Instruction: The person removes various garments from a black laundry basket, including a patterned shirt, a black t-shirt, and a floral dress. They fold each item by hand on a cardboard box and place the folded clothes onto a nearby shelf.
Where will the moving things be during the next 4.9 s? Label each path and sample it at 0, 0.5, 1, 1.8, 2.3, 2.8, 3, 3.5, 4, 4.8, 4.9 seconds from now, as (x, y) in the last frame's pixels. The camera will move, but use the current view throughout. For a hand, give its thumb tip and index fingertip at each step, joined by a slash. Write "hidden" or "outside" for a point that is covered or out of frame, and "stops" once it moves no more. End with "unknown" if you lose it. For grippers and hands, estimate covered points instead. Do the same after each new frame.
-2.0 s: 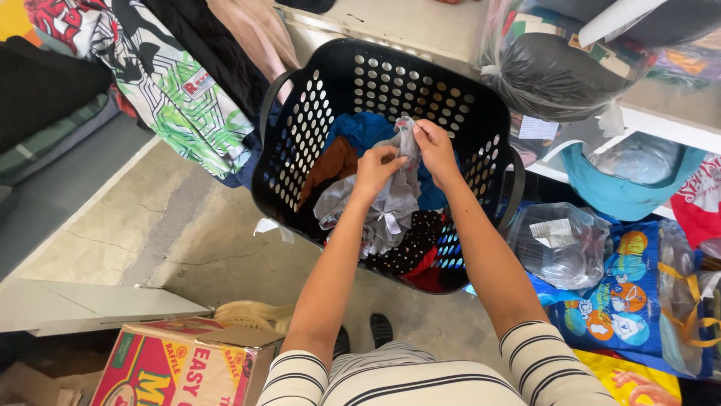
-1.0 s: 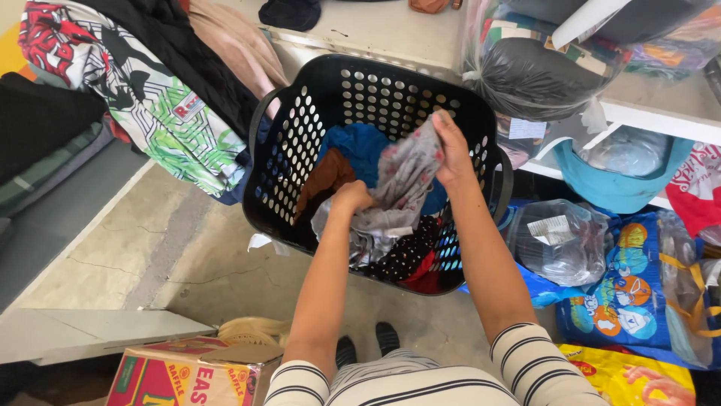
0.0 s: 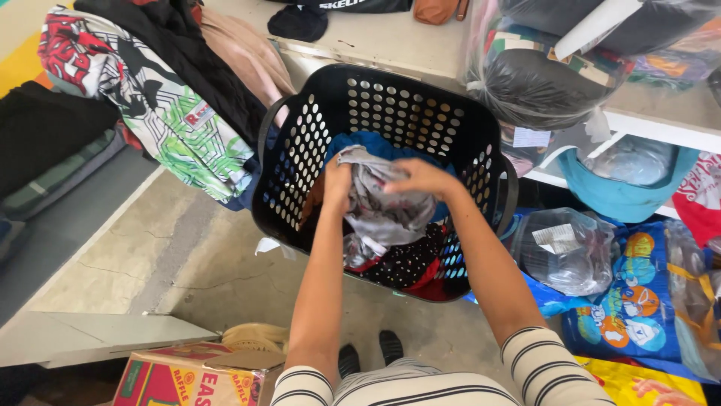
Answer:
gray floral top: (383, 203) (398, 195) (389, 200) (391, 191) (399, 177) (394, 175) (400, 171) (388, 181) (415, 172) (404, 199) (397, 177)
left hand: (352, 153)/(361, 149) (372, 169)/(367, 161) (372, 155)/(370, 153) (375, 167)/(373, 159) (388, 176)/(390, 177) (349, 147)/(353, 144) (348, 148)/(351, 150) (362, 163)/(362, 149) (382, 197)/(383, 197) (392, 147)/(390, 155) (351, 139)/(371, 153)
right hand: (382, 195)/(382, 179) (417, 139)/(414, 135) (397, 163)/(392, 151) (406, 154)/(399, 147) (422, 138)/(396, 138) (433, 126)/(424, 127) (435, 121)/(459, 119) (409, 144)/(403, 131) (469, 132)/(430, 114) (407, 145)/(412, 144) (402, 140)/(407, 138)

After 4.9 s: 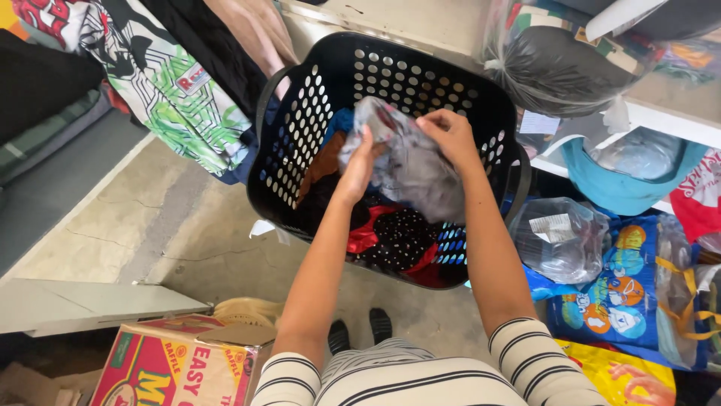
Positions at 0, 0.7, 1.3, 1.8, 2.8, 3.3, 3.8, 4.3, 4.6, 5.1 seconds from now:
gray floral top: (408, 160) (355, 172) (382, 181) (399, 170) (391, 161) (395, 166) (364, 176) (343, 157) (72, 312) (167, 361)
left hand: (366, 115)/(382, 133) (327, 117)/(357, 121) (349, 111)/(388, 126) (422, 160)/(403, 142) (361, 120)/(370, 122) (388, 114)/(396, 121) (349, 103)/(347, 105) (323, 191)/(303, 153) (8, 349)/outside (48, 371)/(48, 345)
right hand: (414, 121)/(419, 119) (377, 168)/(375, 163) (402, 152)/(398, 130) (426, 108)/(421, 117) (405, 117)/(402, 116) (410, 108)/(409, 114) (381, 142)/(377, 139) (333, 106)/(336, 89) (86, 315)/(96, 274) (248, 252)/(239, 255)

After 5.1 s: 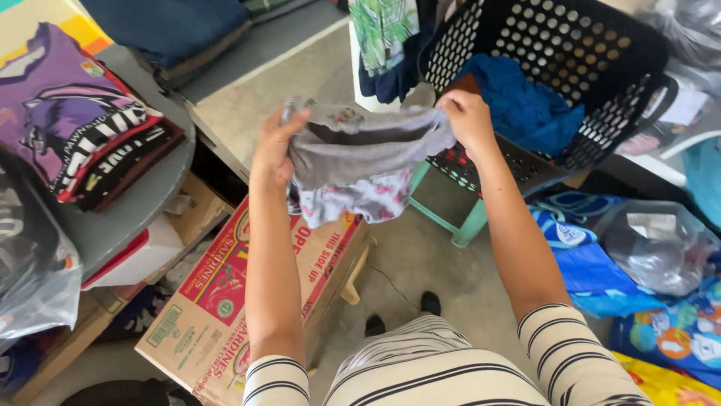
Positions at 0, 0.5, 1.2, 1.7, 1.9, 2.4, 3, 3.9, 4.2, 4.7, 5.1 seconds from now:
gray floral top: (358, 158) (425, 187) (527, 212) (497, 183) (434, 174) (297, 275) (282, 282) (289, 288) (283, 294) stops
left hand: (309, 111)/(303, 103) (365, 146)/(383, 129) (401, 169)/(402, 168) (348, 93)/(353, 104) (259, 124)/(252, 122) (171, 305)/(173, 301) (251, 328)/(238, 335) (264, 318)/(239, 317) (267, 320)/(241, 319) (267, 320)/(243, 318) (262, 317)/(236, 316)
right hand: (444, 98)/(436, 98) (544, 192)/(540, 184) (641, 201)/(659, 190) (676, 156)/(670, 149) (584, 178)/(573, 164) (307, 383)/(300, 372) (361, 237)/(363, 231) (318, 231)/(313, 209) (322, 232)/(318, 211) (324, 232)/(320, 211) (320, 229)/(315, 203)

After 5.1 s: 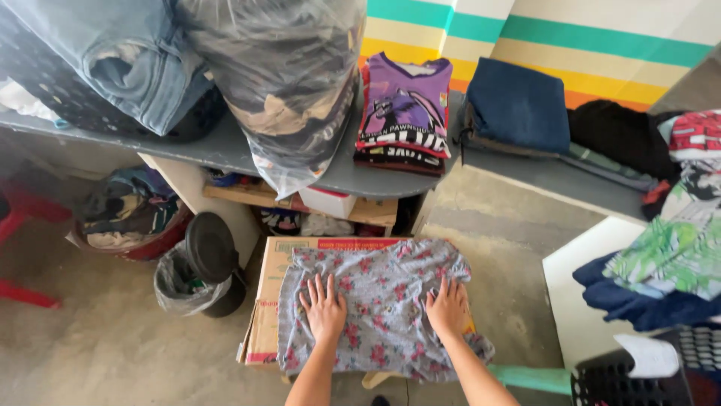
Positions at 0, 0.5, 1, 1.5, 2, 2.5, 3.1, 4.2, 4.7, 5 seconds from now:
left hand: (340, 294)/(330, 274) (344, 310)/(334, 288) (341, 311)/(333, 287) (340, 308)/(332, 286) (342, 307)/(334, 286) (342, 309)/(334, 286) (341, 309)/(333, 287) (327, 306)/(321, 286) stops
right hand: (429, 293)/(446, 275) (418, 303)/(435, 290) (418, 299)/(435, 288) (416, 296)/(434, 284) (417, 295)/(436, 285) (417, 294)/(433, 282) (418, 294)/(433, 282) (406, 294)/(423, 282) (405, 299)/(421, 286) (405, 301)/(421, 288)

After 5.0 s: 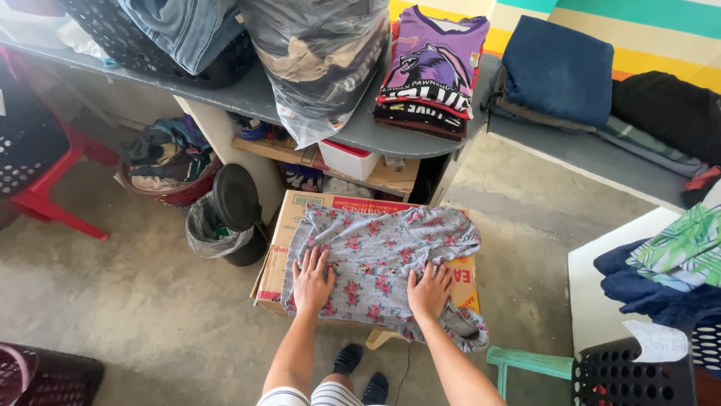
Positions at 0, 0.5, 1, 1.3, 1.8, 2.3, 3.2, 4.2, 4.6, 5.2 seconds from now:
gray floral top: (374, 265) (374, 265) (374, 265) (374, 265) (388, 276) (393, 275) (391, 284) (391, 250) stops
left hand: (331, 271)/(328, 251) (332, 271)/(328, 252) (329, 272)/(325, 254) (330, 272)/(326, 253) (327, 259)/(301, 249) (328, 255)/(318, 260) (324, 249)/(318, 253) (309, 269)/(302, 272) (298, 273)/(270, 267) (293, 263)/(266, 254)
right hand: (412, 273)/(430, 263) (413, 273)/(431, 263) (412, 272)/(430, 262) (412, 272)/(430, 263) (448, 265)/(476, 268) (461, 256)/(488, 259) (465, 241)/(477, 248) (472, 275)/(479, 272) (463, 282)/(474, 288) (457, 293)/(473, 304)

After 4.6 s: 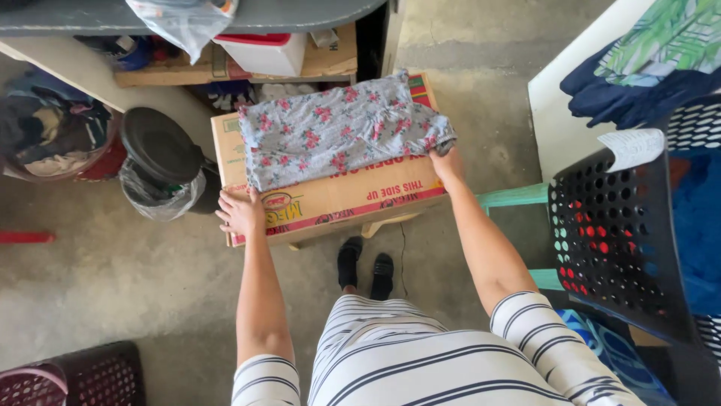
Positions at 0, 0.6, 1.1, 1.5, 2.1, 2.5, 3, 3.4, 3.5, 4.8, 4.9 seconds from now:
gray floral top: (338, 133) (334, 132) (333, 133) (351, 140) (349, 136) (339, 142) (337, 156) (342, 157) (343, 154) (329, 180) (328, 180)
left hand: (255, 190)/(222, 192) (246, 181)/(214, 181) (245, 183)/(214, 184) (273, 200)/(245, 182) (283, 183)/(293, 160) (275, 195)/(282, 174) (259, 172)/(246, 148) (270, 131)/(260, 139) (269, 128)/(260, 138) (257, 189)/(249, 173) (256, 190)/(249, 174)
right hand: (429, 149)/(442, 152) (424, 162)/(443, 167) (429, 165)/(454, 157) (450, 168)/(474, 154) (431, 166)/(425, 137) (428, 177)/(422, 159) (417, 145)/(424, 135) (419, 85)/(435, 85) (413, 87)/(423, 86) (416, 158)/(433, 159) (421, 156)/(431, 150)

